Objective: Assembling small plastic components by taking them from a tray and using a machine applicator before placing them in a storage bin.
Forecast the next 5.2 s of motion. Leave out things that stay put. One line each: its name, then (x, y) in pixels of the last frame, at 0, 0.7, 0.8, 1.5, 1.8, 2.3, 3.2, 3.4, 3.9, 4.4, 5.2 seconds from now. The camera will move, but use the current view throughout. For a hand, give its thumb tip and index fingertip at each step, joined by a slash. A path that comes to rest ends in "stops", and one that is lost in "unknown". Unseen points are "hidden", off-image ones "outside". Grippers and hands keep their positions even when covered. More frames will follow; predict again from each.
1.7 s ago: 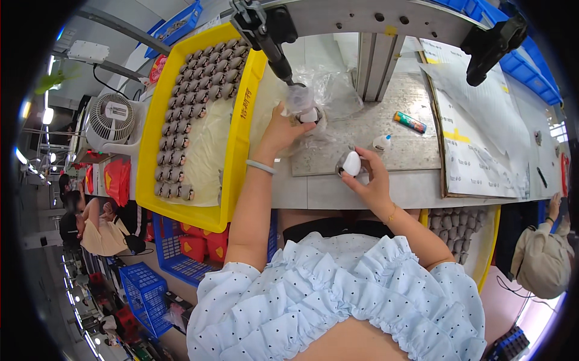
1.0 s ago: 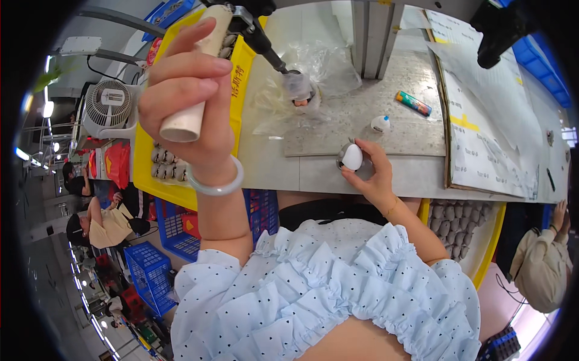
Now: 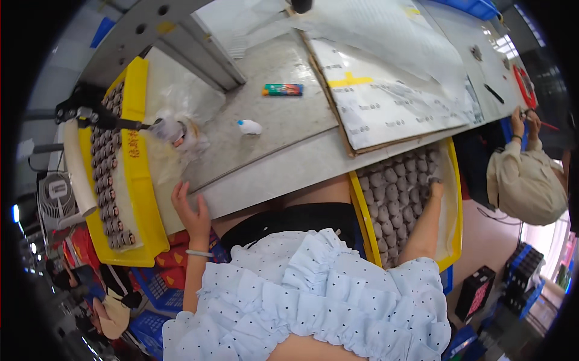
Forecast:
white glue bottle with blue tip: (250, 127) (250, 127) (250, 127) (250, 127) (250, 127) (250, 127) (268, 119) (269, 122) (256, 153) (258, 159) (241, 168)
colorful lighter: (283, 90) (277, 92) (279, 102) (261, 115) (262, 115) (262, 112) (279, 92) stops
gray penguin figurine: (128, 238) (128, 238) (128, 238) (128, 238) (128, 238) (128, 238) (128, 235) (108, 222) (224, 173) (220, 175) (219, 182)
left hand: (200, 193)/(189, 180) (209, 194)/(194, 181) (212, 194)/(196, 181) (214, 195)/(201, 181) unknown
right hand: (439, 180)/(446, 179) (277, 96)/(273, 89) (273, 105)/(272, 101) (262, 107)/(275, 117) (264, 107)/(277, 118) (265, 101)/(275, 111) (263, 129)/(271, 120) (263, 136)/(272, 130) (251, 165)/(248, 150) (260, 171)/(254, 154) (263, 165)/(237, 156)

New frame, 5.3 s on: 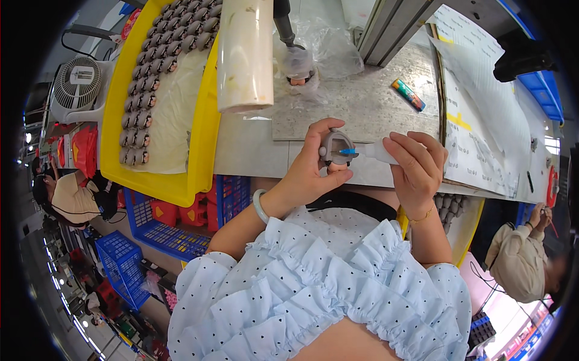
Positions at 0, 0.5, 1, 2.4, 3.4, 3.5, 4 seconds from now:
white glue bottle with blue tip: (380, 152) (380, 149) (387, 143) (377, 110) stops
translucent white foam sheet: (482, 101) (482, 101) (482, 101) (500, 100) (490, 101) stops
gray penguin figurine: (337, 150) (338, 150) (338, 152) (320, 146) (330, 141) stops
white plastic belly cover: hidden hidden hidden hidden (447, 123) (409, 124) (404, 129)
left hand: (348, 175)/(338, 122) (349, 175)/(340, 123) (349, 175)/(339, 123) (339, 165)/(320, 122) (343, 161)/(327, 121) stops
right hand: (393, 157)/(388, 140) (394, 154)/(389, 138) (403, 149)/(398, 135) (487, 104)/(480, 107) (442, 131)/(449, 114) (404, 131)/(416, 116) (402, 139)/(402, 117)

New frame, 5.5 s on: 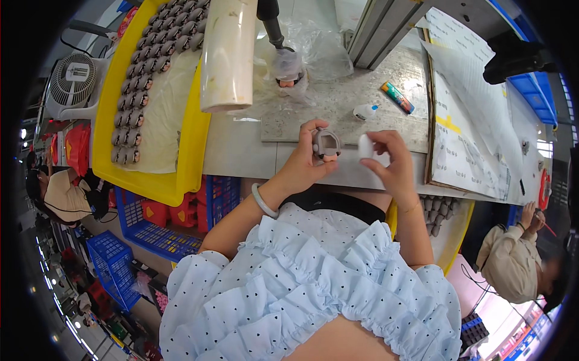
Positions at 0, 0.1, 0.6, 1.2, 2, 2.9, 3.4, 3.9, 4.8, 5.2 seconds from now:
press lever with white tube handle: (229, 51) (229, 51) (229, 51) outside outside outside hidden (220, 24) stops
gray penguin figurine: (288, 78) (288, 78) (288, 78) (288, 78) (310, 67) (341, 162) (343, 171) (354, 183) (438, 237) hidden
gray penguin figurine: (327, 144) (327, 150) (311, 150) (281, 126) (247, 79) (282, 72) (287, 76) stops
gray penguin figurine: (132, 156) (132, 156) (132, 156) (132, 156) (132, 156) (132, 156) (132, 156) (113, 118) (111, 134) (123, 144)
white plastic belly cover: (365, 147) (345, 151) (317, 151) (286, 119) (252, 75) (284, 70) hidden hidden hidden hidden
left hand: (335, 164)/(324, 123) (336, 170)/(327, 128) (321, 161)/(314, 130) (280, 111)/(284, 99) (270, 88)/(245, 62) (284, 86)/(278, 73) unknown
right hand: (363, 160)/(370, 133) (343, 168)/(350, 138) (313, 168)/(320, 138) unknown

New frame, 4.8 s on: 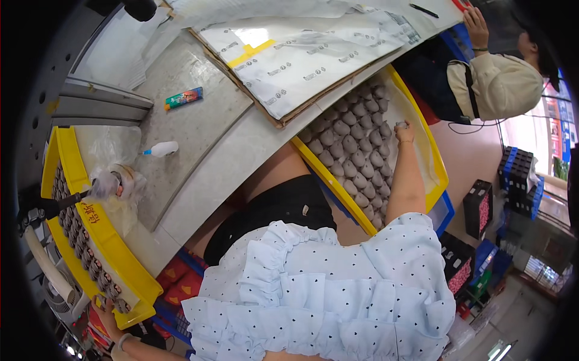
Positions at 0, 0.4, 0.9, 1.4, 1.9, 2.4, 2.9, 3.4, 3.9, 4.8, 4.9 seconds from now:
white glue bottle with blue tip: (162, 149) (162, 149) (164, 151) (168, 197) (159, 207) (158, 205) (162, 192) (169, 146) stops
translucent white foam sheet: (289, 11) (289, 11) (289, 11) (289, 11) (289, 11) (289, 11) (289, 11) (289, 11) outside (236, 11) (236, 11)
gray penguin figurine: (101, 302) (101, 309) (167, 223) (167, 209) (175, 208) (179, 206) (179, 207) (166, 217) (159, 226) (175, 210) (174, 208)
left hand: (107, 299)/(95, 295) (103, 310)/(89, 299) (166, 240)/(147, 212) (172, 226)/(139, 203) (177, 228)/(144, 203) (181, 228)/(147, 202) (182, 225)/(145, 204) (175, 220)/(139, 214) (169, 224)/(133, 227) (177, 222)/(146, 209) (177, 221)/(145, 207)
right hand: (394, 127)/(402, 120) (389, 108)/(397, 98) (176, 160)/(165, 145) (187, 188)/(168, 183) (184, 185)/(157, 193) (182, 185)/(156, 193) (187, 170)/(162, 177) (181, 150)/(168, 129) (328, 14)/(329, 13) (206, 122)/(195, 111) (208, 121)/(196, 111)

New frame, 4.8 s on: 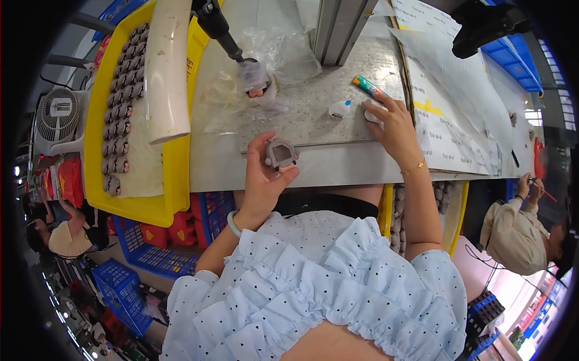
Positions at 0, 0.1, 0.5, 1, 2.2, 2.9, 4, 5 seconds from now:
press lever with white tube handle: (168, 69) (168, 69) (168, 69) (168, 69) (168, 69) (168, 69) outside (174, 72)
gray penguin figurine: (257, 87) (257, 87) (257, 87) (257, 87) (259, 80) (300, 152) (324, 181) (429, 236)
gray penguin figurine: (281, 154) (283, 153) (294, 153) (288, 157) (220, 110) (254, 84) stops
gray penguin figurine: (121, 165) (121, 165) (121, 165) (121, 165) (121, 165) (121, 165) hidden (119, 152)
white plastic belly cover: hidden hidden hidden hidden (259, 81) (307, 143) (326, 173) (430, 234)
white plastic belly cover: (373, 116) (372, 115) (375, 121) (295, 157) (225, 105) hidden hidden hidden
left hand: (298, 171)/(272, 132) (300, 170)/(275, 130) (309, 172)/(290, 130) (304, 173)/(287, 136) (241, 118)/(217, 91) (260, 85)/(245, 67) unknown
right hand: (369, 121)/(370, 106) (371, 122)/(369, 107) (374, 133)/(372, 111) (301, 176)/(295, 151) (256, 98)/(260, 71) (316, 137)/(298, 130) (325, 162)/(304, 164) (420, 234)/(430, 226)

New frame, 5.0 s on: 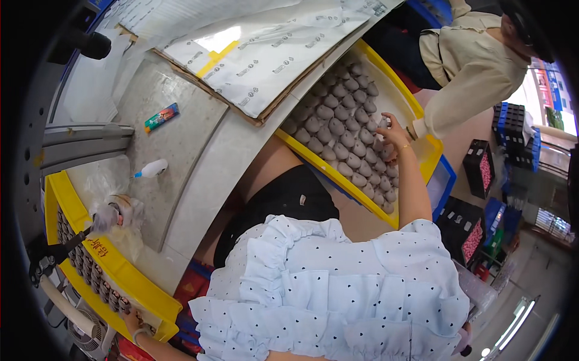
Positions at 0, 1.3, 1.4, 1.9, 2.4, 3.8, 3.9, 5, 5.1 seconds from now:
white glue bottle with blue tip: (154, 169) (174, 208) (175, 213) (169, 223) (167, 218) (164, 171) stops
translucent white foam sheet: (208, 14) (208, 14) (208, 14) (208, 14) (208, 14) (212, 5) (215, 6) (211, 1) (178, 21)
gray penguin figurine: (132, 311) (154, 253) (155, 253) (160, 250) (164, 247) (147, 261) (148, 261) (154, 257) (157, 260)
left hand: (132, 307)/(129, 307) (175, 253)/(138, 242) (177, 253)/(139, 241) unknown
right hand: (373, 131)/(376, 115) (184, 212)/(161, 210) (186, 206)/(160, 211) (179, 211)/(154, 223) (175, 207)/(151, 217) (255, 32)/(245, 35) (253, 44)/(245, 48) outside (229, 55)/(219, 19)

